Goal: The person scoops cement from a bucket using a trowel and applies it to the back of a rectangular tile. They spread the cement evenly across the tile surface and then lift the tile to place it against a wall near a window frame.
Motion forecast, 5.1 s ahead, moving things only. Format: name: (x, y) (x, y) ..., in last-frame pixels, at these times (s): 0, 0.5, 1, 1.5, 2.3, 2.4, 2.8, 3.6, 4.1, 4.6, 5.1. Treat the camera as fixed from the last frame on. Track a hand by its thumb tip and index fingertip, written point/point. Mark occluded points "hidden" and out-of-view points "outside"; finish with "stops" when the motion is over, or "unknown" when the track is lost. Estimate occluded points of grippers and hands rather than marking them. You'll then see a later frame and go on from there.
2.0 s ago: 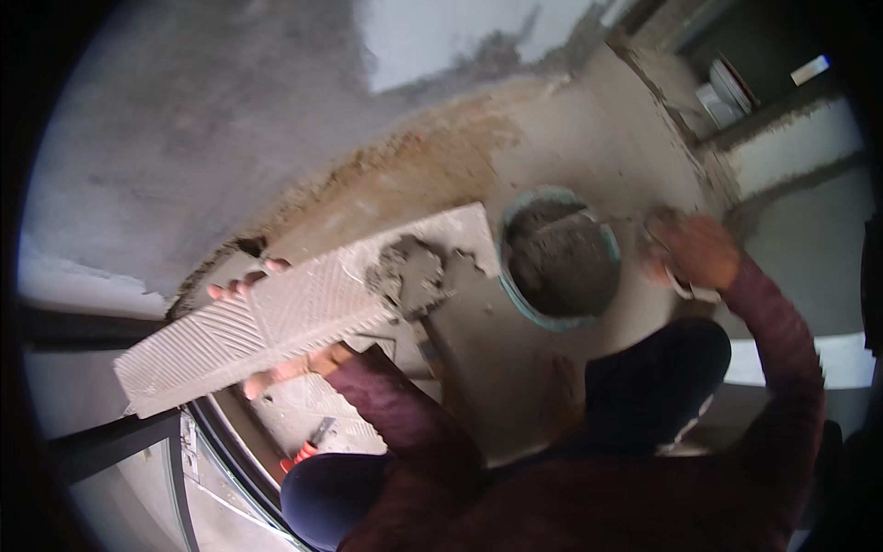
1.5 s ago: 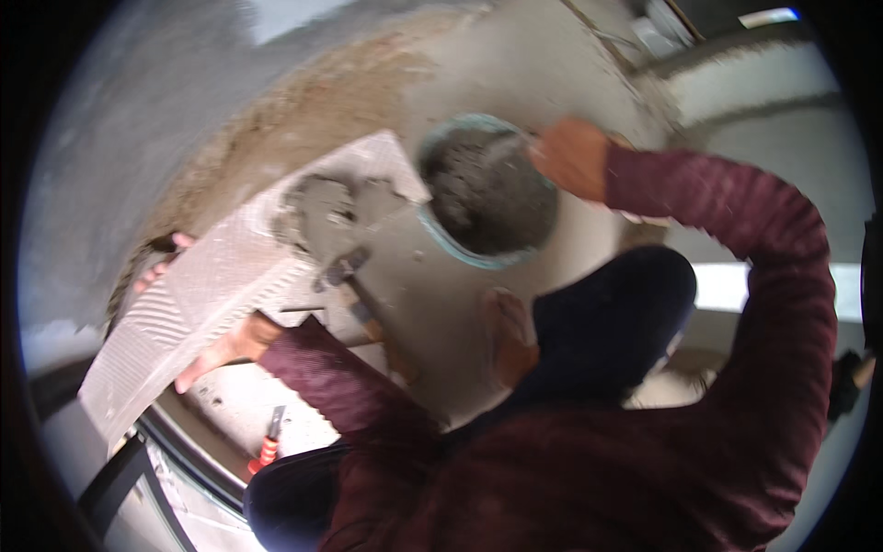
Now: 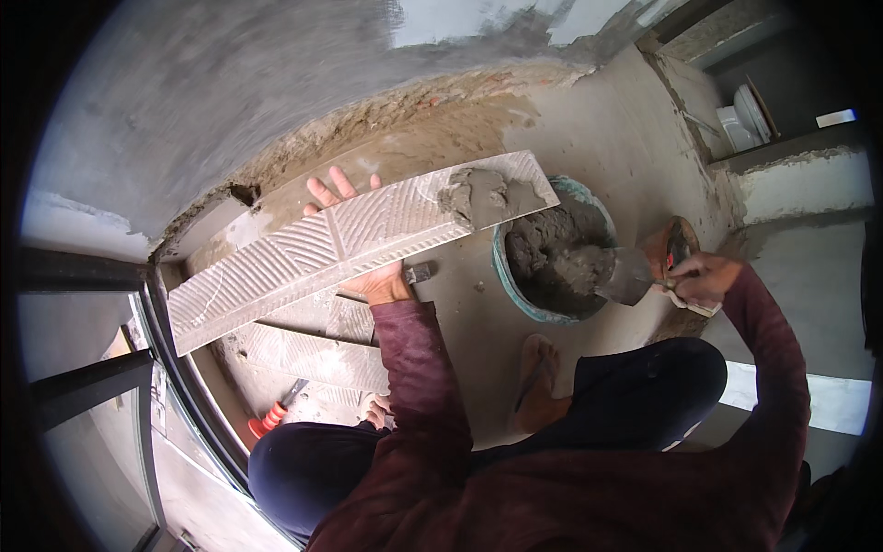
long rectangular ribbed tile: (359, 237) (342, 227) (310, 250) (313, 232) (317, 226) (320, 219) (326, 226) (337, 214) (362, 192) (371, 206) (391, 199)
metal trowel: (624, 273) (548, 208) (509, 239) (538, 260) (588, 256) (590, 215) (517, 255) (598, 238) (604, 230) (583, 218) (570, 235)
left hand: (303, 242)/(303, 205) (307, 233)/(313, 175) (262, 289)/(261, 216) (245, 277)/(247, 206) (254, 247)/(268, 209) (266, 228)/(279, 202) (261, 226)/(275, 218) (268, 216)/(282, 215) (317, 176)/(314, 168) (343, 191)/(353, 143) (375, 175)/(375, 135)
right hand: (682, 295)/(671, 289) (573, 323)/(586, 268) (507, 318)/(524, 286) (535, 328)/(551, 322) (596, 365)/(601, 331) (605, 349)/(583, 313) (595, 339)/(551, 342) (590, 313)/(601, 296) (632, 258)/(637, 251) (617, 240)/(622, 240) (587, 257)/(599, 251)

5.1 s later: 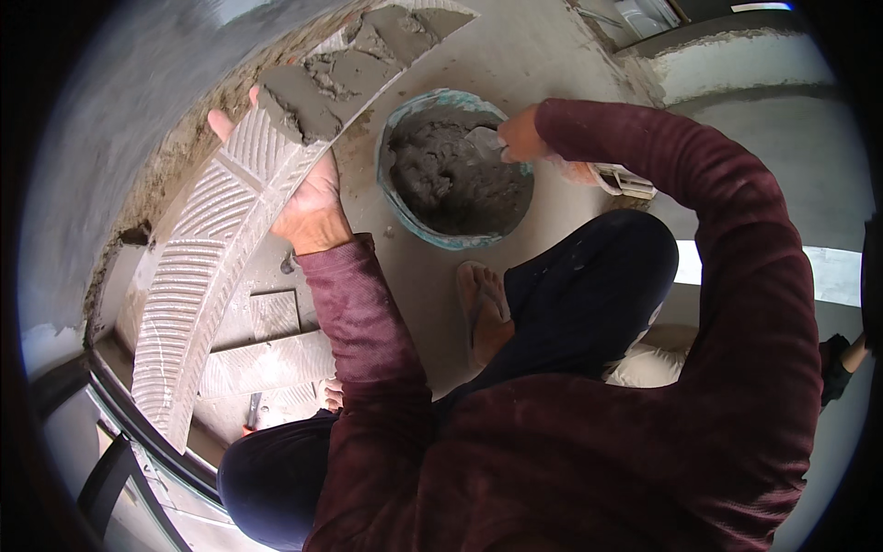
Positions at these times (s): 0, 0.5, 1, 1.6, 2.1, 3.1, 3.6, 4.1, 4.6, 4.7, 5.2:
long rectangular ribbed tile: (251, 174) (248, 168) (275, 144) (252, 187) (245, 224) (268, 206) (248, 217) (259, 217) (237, 207) (236, 208) (262, 215)
metal trowel: (486, 144) (484, 183) (585, 112) (392, 119) (419, 164) (471, 133) (476, 135) (441, 127) (563, 136) (526, 127) (461, 125)
left hand: (224, 157)/(215, 114) (227, 146)/(237, 95) (250, 126)/(255, 74) (271, 107)/(253, 56) (241, 130)/(223, 73) (231, 140)/(224, 60) (221, 128)/(191, 81) (216, 132)/(209, 66) (196, 152)/(177, 100) (197, 146)/(181, 90) (240, 153)/(220, 76)
right hand: (512, 163)/(526, 153) (523, 182)/(544, 175) (686, 198)/(648, 165) (494, 242)/(499, 188) (517, 273)/(523, 242) (564, 249)/(574, 204) (588, 296)/(601, 242) (559, 254)/(567, 205) (638, 301)/(654, 236) (622, 298)/(636, 233) (588, 257)/(590, 198)

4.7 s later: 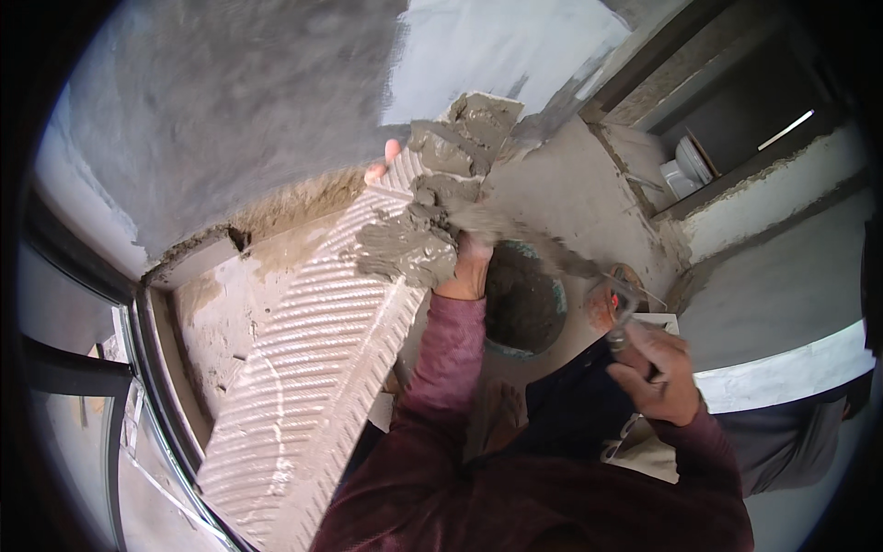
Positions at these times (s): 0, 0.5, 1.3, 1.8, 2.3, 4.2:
long rectangular ribbed tile: (389, 248) (398, 262) (394, 245) (352, 302) (358, 255) (380, 241)
metal trowel: (563, 257) (529, 248) (503, 250) (420, 284) (507, 317) (535, 321)
left hand: (385, 200)/(384, 162) (410, 219)/(399, 167) (436, 171)/(385, 153) (407, 186)/(380, 163) (354, 205)/(342, 171) (402, 181)/(412, 165)
right hand: (613, 374)/(622, 322) (591, 341)/(592, 295) (523, 383)/(540, 315) (473, 377)/(476, 342) (558, 383)/(559, 368) (583, 321)/(592, 332)

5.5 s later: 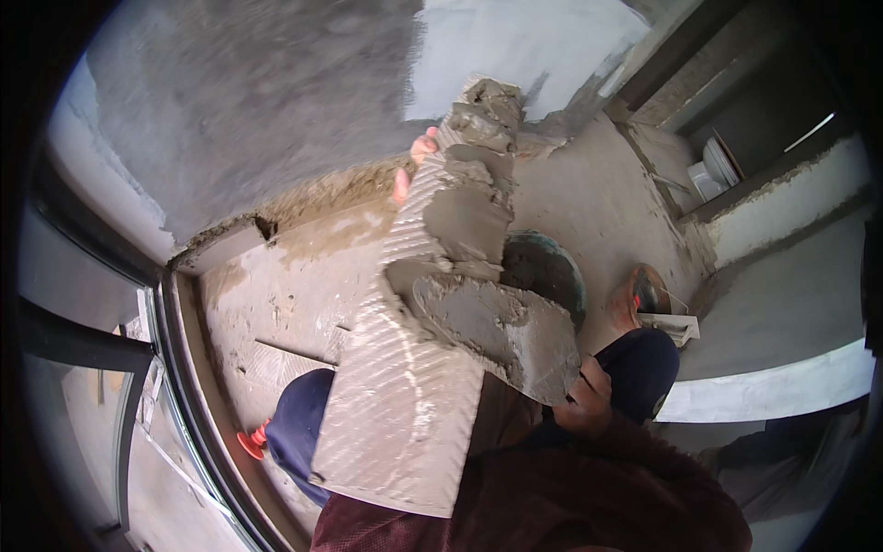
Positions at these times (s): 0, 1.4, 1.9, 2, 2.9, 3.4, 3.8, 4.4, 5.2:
long rectangular ribbed tile: (448, 241) (443, 232) (446, 237) (440, 243) (414, 257) (411, 258) (420, 254) (428, 268) (440, 249)
metal trowel: (513, 331) (592, 226) (635, 245) (543, 251) (562, 258) (552, 283) (558, 304) (536, 225) (476, 308)
left hand: (390, 166)/(425, 144) (405, 175)/(443, 141) (412, 174)/(447, 139) (401, 180)/(435, 143) (403, 210)/(439, 188) (424, 220)/(461, 204) (418, 206)/(456, 190) (438, 187)/(470, 164) (437, 167)/(469, 152)
right hand: (553, 388)/(557, 381) (613, 310)/(629, 277) (651, 356)/(648, 328) (637, 321)/(600, 322) (594, 286)/(597, 281) (573, 295)/(581, 293) (608, 306)/(613, 309) (591, 344)/(594, 295) (537, 359)/(542, 342)

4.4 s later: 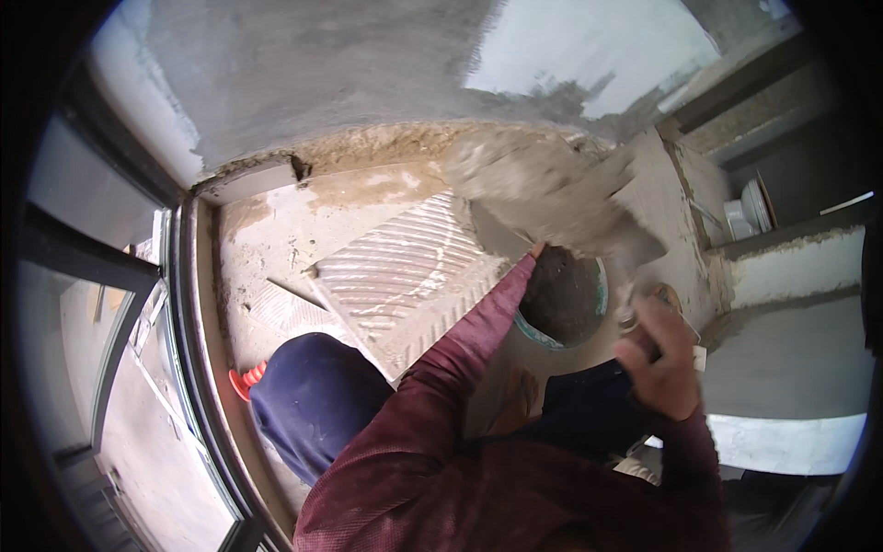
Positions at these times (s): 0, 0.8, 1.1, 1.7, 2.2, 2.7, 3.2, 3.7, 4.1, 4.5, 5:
long rectangular ribbed tile: (462, 237) (480, 221) (485, 212) (461, 234) (483, 232) (467, 230) (465, 232) (440, 209) (436, 212) (447, 212) (438, 216)
metal trowel: (586, 218) (509, 287) (504, 268) (523, 248) (502, 304) (572, 308) (527, 300) (615, 283) (579, 278) (553, 294) (563, 304)
left hand: (489, 159)/(526, 144) (494, 138)/(530, 131) (493, 138)/(528, 134) (481, 139)/(511, 134) (496, 136)/(525, 136) (484, 144)/(515, 139) (482, 146)/(512, 137) (508, 160)/(489, 121) (427, 154)/(482, 140) (436, 155)/(492, 141) (434, 156)/(488, 145)
right hand: (615, 350)/(628, 301) (558, 353)/(568, 337) (563, 339)/(571, 323) (601, 350)/(561, 332) (605, 352)/(582, 358) (658, 375)/(642, 353) (619, 352)/(609, 319) (690, 341)/(687, 313) (625, 310)/(623, 296) (580, 311)/(589, 309) (602, 318)/(618, 323)

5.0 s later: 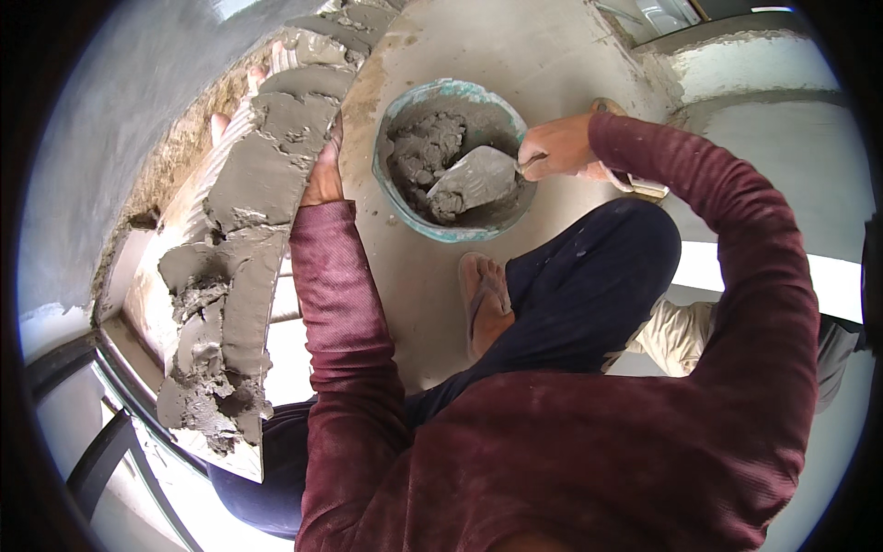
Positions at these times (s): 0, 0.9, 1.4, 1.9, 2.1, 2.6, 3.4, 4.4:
long rectangular ribbed tile: (259, 186) (304, 152) (268, 188) (267, 195) (260, 194) (246, 161) (261, 184) (281, 135)
metal trowel: (477, 179) (339, 242) (348, 249) (366, 242) (396, 222) (314, 273) (274, 130) (380, 54)
left hand: (215, 127)/(263, 66) (250, 93)/(276, 44) (201, 97)/(218, 39) (201, 91)/(223, 20) (196, 98)/(223, 20) (195, 95)/(218, 46) (213, 93)/(237, 40) (204, 122)/(229, 34)
right hand: (534, 178)/(557, 175) (457, 322)/(450, 293) (437, 302)/(423, 295) (451, 287)/(440, 283) (481, 275)/(481, 271) (566, 249)/(480, 231) (472, 137)/(435, 181) (429, 150)/(446, 121)

